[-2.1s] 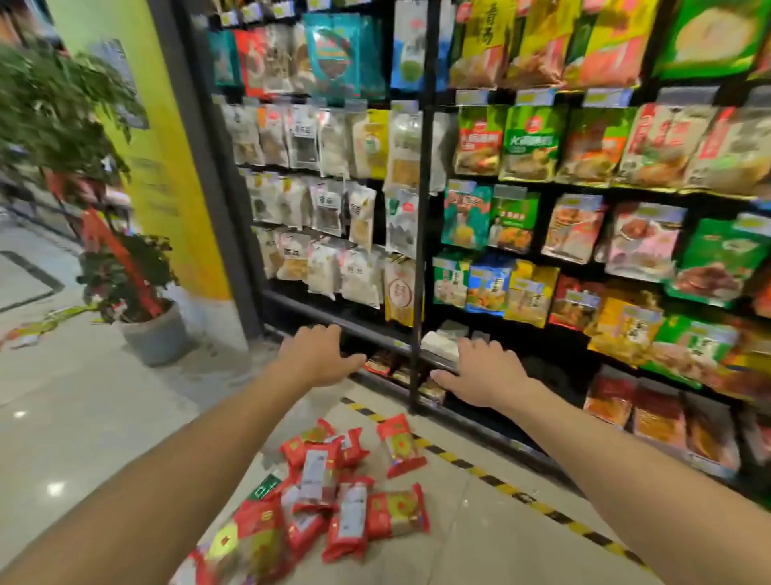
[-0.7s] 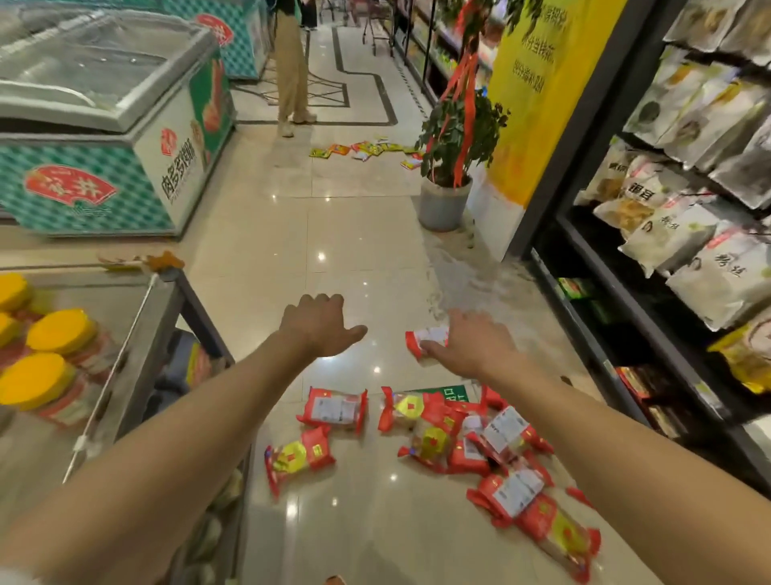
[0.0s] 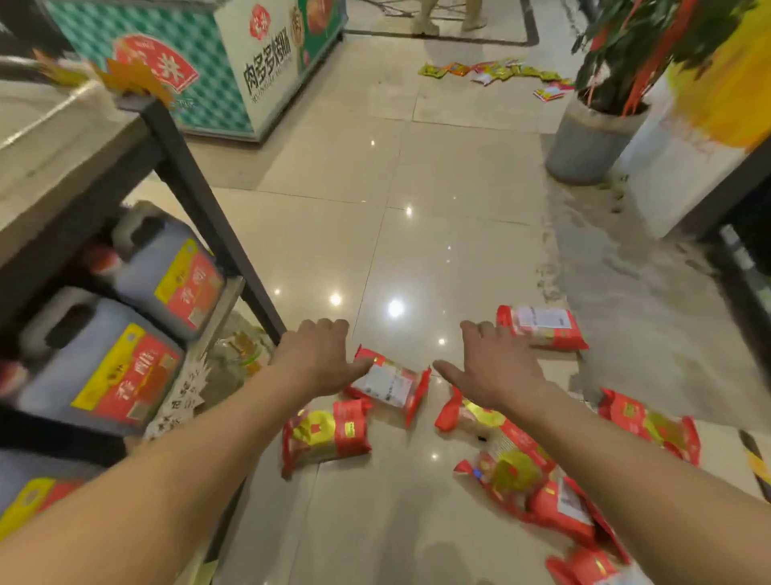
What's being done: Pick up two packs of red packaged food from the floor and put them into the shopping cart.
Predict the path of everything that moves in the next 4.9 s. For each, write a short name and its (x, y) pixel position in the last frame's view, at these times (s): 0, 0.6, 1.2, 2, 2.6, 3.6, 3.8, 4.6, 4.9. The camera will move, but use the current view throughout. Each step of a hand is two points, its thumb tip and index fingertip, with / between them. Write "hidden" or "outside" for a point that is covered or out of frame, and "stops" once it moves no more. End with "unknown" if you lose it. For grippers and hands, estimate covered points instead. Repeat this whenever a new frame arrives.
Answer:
red pack with gold emblem: (326, 434) (326, 434) (326, 434) (327, 448) (318, 415) (380, 343) (454, 171) hidden hidden
red pack with white label: (388, 384) (388, 384) (388, 384) (384, 384) (383, 400) (473, 345) (601, 244) hidden hidden
left hand: (373, 354)/(340, 320) (359, 403)/(339, 377) (330, 426)/(326, 395) (328, 437)/(315, 428) (320, 402)/(310, 405) (387, 327)/(367, 318) (462, 162)/(412, 177) unknown
right hand: (436, 355)/(467, 322) (386, 388)/(405, 368) (381, 385)/(399, 368) (375, 378)/(393, 361) (369, 393)/(391, 393) (474, 325)/(490, 318) (630, 191)/(647, 198) unknown

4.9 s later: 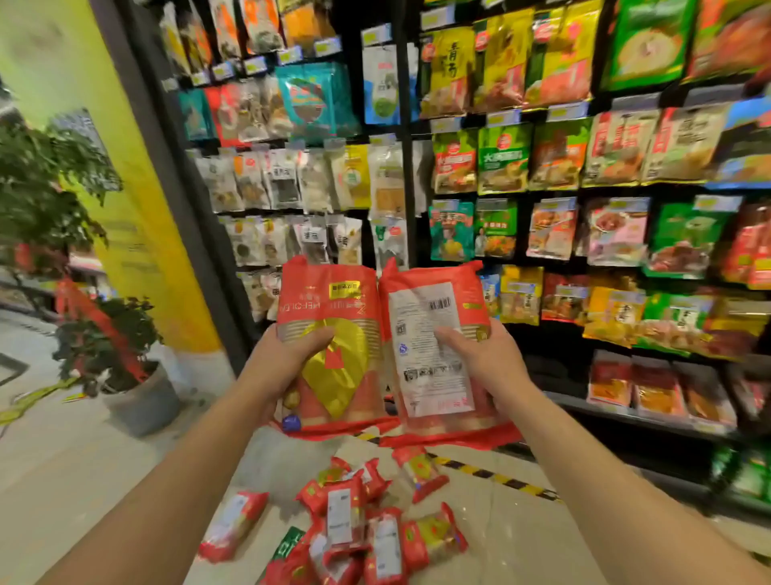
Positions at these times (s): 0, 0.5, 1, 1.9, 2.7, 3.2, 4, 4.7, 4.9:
red pack with gold emblem: (330, 350) (675, 376) outside hidden hidden hidden hidden hidden hidden
red pack with white label: (440, 353) outside outside hidden hidden hidden hidden hidden hidden
left hand: (334, 330)/(326, 323) (705, 357)/(677, 352) outside unknown
right hand: (433, 327)/(455, 323) outside outside unknown

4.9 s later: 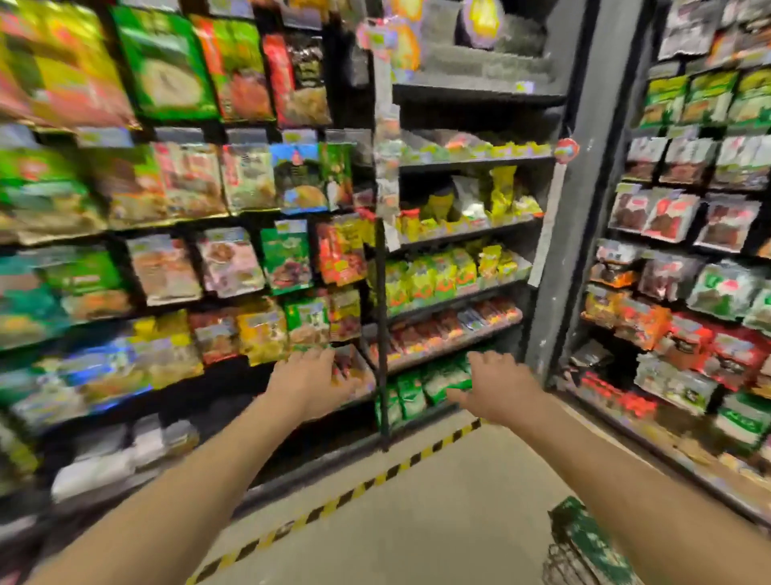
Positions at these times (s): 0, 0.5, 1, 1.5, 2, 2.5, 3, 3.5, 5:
left hand: (362, 374)/(335, 349) outside outside outside outside outside outside outside outside
right hand: (442, 386)/(471, 355) outside/(42, 463) outside outside outside outside outside outside outside

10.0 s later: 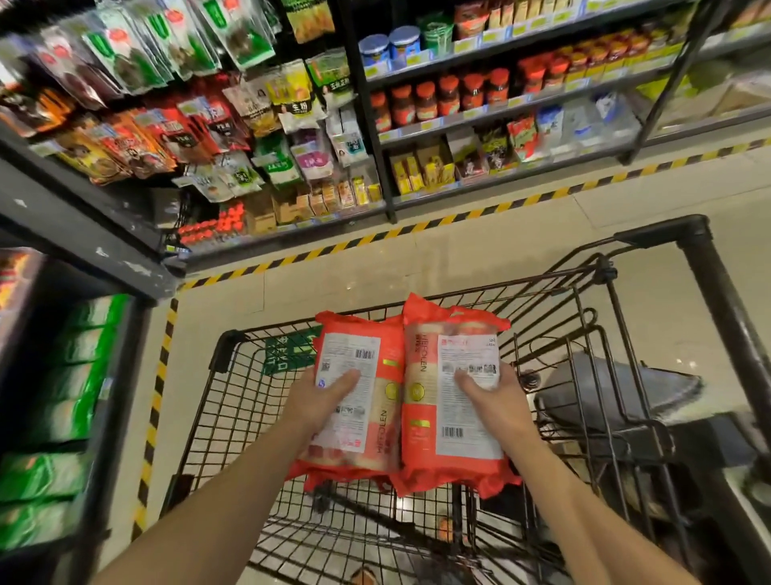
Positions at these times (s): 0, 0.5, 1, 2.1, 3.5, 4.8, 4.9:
red pack with white label: (354, 398) (358, 395) (342, 411) hidden hidden hidden hidden
red pack with white label: (454, 397) (455, 398) (454, 438) hidden hidden hidden hidden
left hand: (362, 375)/(348, 380) (362, 373)/(331, 378) (284, 384)/(254, 381) unknown
right hand: (455, 380)/(475, 372) (455, 376)/(497, 373) (403, 340)/(447, 310) unknown

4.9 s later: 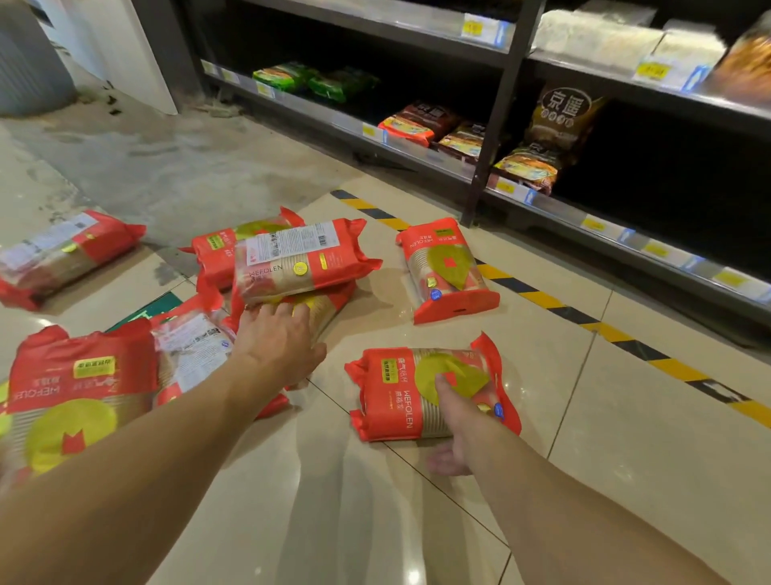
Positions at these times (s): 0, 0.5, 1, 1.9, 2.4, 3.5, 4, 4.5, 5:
red pack with gold emblem: (430, 391) (433, 383) (375, 353) (341, 361) (352, 371) (389, 330) outside hidden hidden
red pack with white label: (202, 352) (202, 352) (202, 352) (210, 416) (221, 415) (253, 313) hidden hidden hidden
left hand: (323, 336)/(298, 321) (287, 365)/(266, 350) (206, 383)/(203, 378) (222, 434)/(182, 432) (237, 413)/(221, 431) (255, 352)/(236, 322) unknown
right hand: (435, 372)/(445, 422) (433, 355)/(461, 391) (374, 327)/(399, 328) (333, 332)/(356, 319) (341, 342)/(363, 325) (392, 290)/(410, 278) outside unknown

